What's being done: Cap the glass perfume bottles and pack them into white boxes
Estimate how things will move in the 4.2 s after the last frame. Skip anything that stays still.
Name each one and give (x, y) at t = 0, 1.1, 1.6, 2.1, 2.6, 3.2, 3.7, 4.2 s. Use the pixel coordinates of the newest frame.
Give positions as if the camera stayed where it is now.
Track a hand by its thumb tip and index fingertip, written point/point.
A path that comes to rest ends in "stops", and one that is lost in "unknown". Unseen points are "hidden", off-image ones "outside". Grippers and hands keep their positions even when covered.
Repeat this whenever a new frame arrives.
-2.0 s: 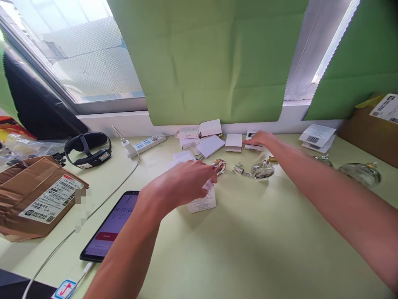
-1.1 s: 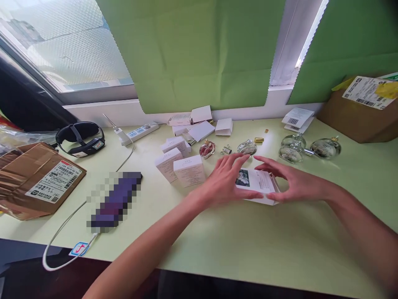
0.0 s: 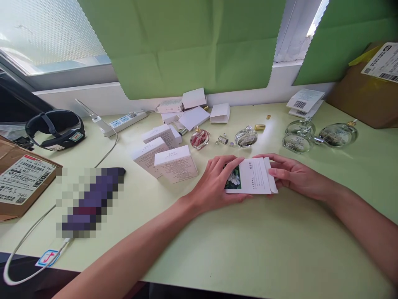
white perfume box with flower picture: (250, 176) (252, 183) (252, 187) (254, 186) (256, 190) (251, 180) (253, 184) (249, 178)
left hand: (251, 198)/(245, 160) (252, 207)/(256, 166) (252, 209)/(260, 169) (255, 212)/(261, 167) (257, 217)/(264, 169) (254, 208)/(256, 160) (254, 211)/(259, 164) (249, 196)/(251, 168)
right hand: (268, 170)/(252, 157) (272, 178)/(254, 163) (271, 184)/(251, 165) (273, 167)/(252, 167) (276, 169)/(250, 168) (277, 195)/(248, 165) (274, 168)/(248, 161) (269, 158)/(257, 151)

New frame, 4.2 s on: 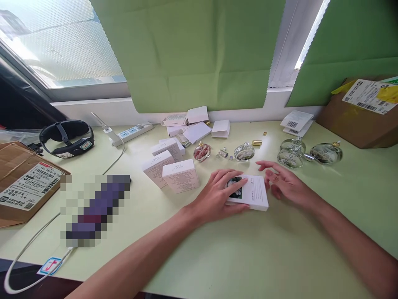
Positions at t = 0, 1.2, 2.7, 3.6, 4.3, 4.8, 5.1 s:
white perfume box with flower picture: (248, 191) (267, 181) (262, 156) stops
round clear glass perfume bottle: (244, 153) (263, 152) (243, 174) (235, 180) stops
small silver spray nozzle: (231, 158) hidden (225, 166) (239, 170) stops
left hand: (248, 208)/(250, 182) (241, 177)/(257, 174) (230, 166)/(229, 162) (240, 175)/(240, 168) stops
right hand: (266, 173)/(255, 166) (270, 151)/(268, 147) (246, 177)/(246, 170) (243, 188)/(241, 167) (244, 188)/(237, 169) stops

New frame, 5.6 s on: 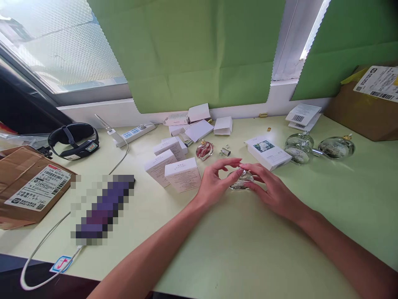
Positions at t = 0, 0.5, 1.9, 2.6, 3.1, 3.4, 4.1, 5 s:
silver perfume cap: (225, 152) (225, 152) (225, 152) (225, 152) (225, 152) (226, 150) (258, 155) (246, 166)
left hand: (243, 171)/(243, 161) (245, 174)/(242, 164) (244, 175)/(244, 164) (225, 175)/(227, 165) (236, 183)/(239, 165) (237, 183)/(240, 167) (241, 183)/(243, 167) (244, 184)/(243, 161)
right hand: (249, 185)/(240, 167) (249, 186)/(238, 168) (250, 184)/(239, 170) (250, 183)/(238, 170) (252, 146)/(248, 143) (223, 154)/(223, 152) (263, 158)/(262, 146) (257, 170)/(246, 158)

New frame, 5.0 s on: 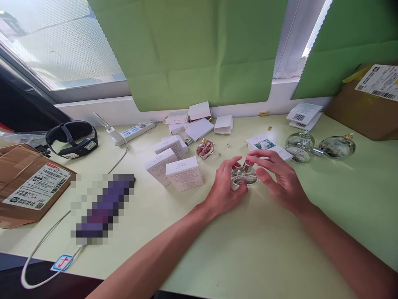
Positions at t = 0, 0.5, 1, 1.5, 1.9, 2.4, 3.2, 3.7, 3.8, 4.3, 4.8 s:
white perfume box with flower picture: (269, 149) (269, 149) (269, 149) (269, 149) (263, 150) (269, 149) (260, 202) (245, 186) (241, 174) (245, 177) (247, 181)
round clear glass perfume bottle: (244, 176) (243, 175) (244, 176) (244, 176) (244, 175) (241, 170) (241, 170) (252, 160) (254, 159) (271, 151) (278, 156)
silver perfume cap: (248, 165) (245, 166) (244, 166) (245, 167) (246, 165) (243, 158) (243, 158) (254, 149) (256, 147) (289, 130) (327, 140)
left hand: (244, 183)/(244, 160) (245, 181)/(245, 158) (244, 180)/(246, 156) (245, 180)/(246, 157) (245, 180)/(242, 158) (238, 177)/(236, 156) (236, 178)/(239, 179) (221, 178)/(228, 166) (219, 177)/(228, 162) (233, 172)/(241, 161) (239, 176)/(247, 159)
right hand: (258, 169)/(247, 157) (252, 182)/(246, 160) (253, 181)/(245, 161) (253, 181)/(244, 161) (260, 165)/(262, 151) (271, 155)/(278, 140) (271, 161)/(265, 160) (248, 170)/(244, 162) (255, 162)/(253, 156) (279, 154)/(277, 144) (285, 164)/(283, 150)

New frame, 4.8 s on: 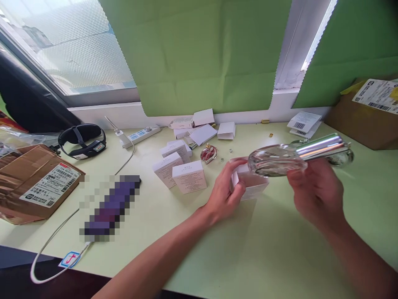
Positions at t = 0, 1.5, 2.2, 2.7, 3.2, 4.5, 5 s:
white perfume box with flower picture: (250, 184) (250, 185) (251, 184) (250, 183) (251, 184) (257, 187) (270, 190)
round clear glass perfume bottle: (278, 161) (252, 177) (252, 178) (250, 180) (251, 181) hidden hidden
silver perfume cap: (320, 148) (250, 166) (246, 170) (246, 179) (251, 179) hidden hidden
left hand: (242, 180)/(249, 163) (252, 184)/(247, 172) (251, 182)/(247, 176) (250, 181)/(248, 180) (246, 178)/(249, 171) (272, 219)/(248, 161) (274, 226)/(257, 166)
right hand: (285, 169)/(283, 156) (258, 183)/(252, 169) (259, 185)/(251, 174) (258, 183)/(248, 175) (268, 169)/(265, 159) (271, 188)/(273, 191) (277, 192)/(285, 199)

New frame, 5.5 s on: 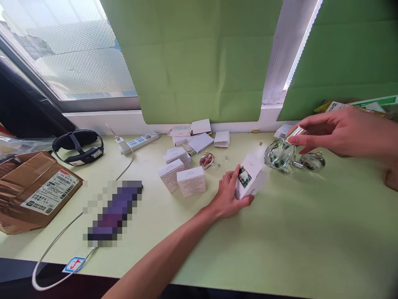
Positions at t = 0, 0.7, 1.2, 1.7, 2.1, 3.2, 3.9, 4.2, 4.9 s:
white perfume box with flower picture: (250, 176) (231, 172) (233, 173) (233, 173) (232, 172) (232, 178) stops
round clear glass perfume bottle: (280, 154) (258, 171) (258, 170) (258, 170) (258, 170) (258, 170) (258, 165) stops
silver perfume cap: (297, 135) (265, 160) (261, 161) (261, 161) (261, 161) (261, 161) (263, 155) (266, 153) (266, 153)
white folded cardboard insert: (222, 139) (222, 139) (222, 139) (220, 140) (225, 124) (268, 199) (268, 201) (266, 195) (255, 177)
left hand: (253, 199)/(241, 165) (233, 185)/(228, 169) (235, 188)/(233, 170) (235, 190)/(233, 171) (232, 188)/(232, 170) (263, 222)/(264, 185) (264, 228)/(264, 189) (262, 220)/(259, 182) (246, 180)/(242, 170)
right hand: (289, 141)/(292, 137) (258, 163)/(265, 165) (238, 136)/(245, 131) (216, 141)/(218, 141) (223, 125)/(226, 122) (276, 181)/(263, 172) (255, 168)/(260, 157) (273, 162)/(274, 154) (261, 183)/(257, 176)

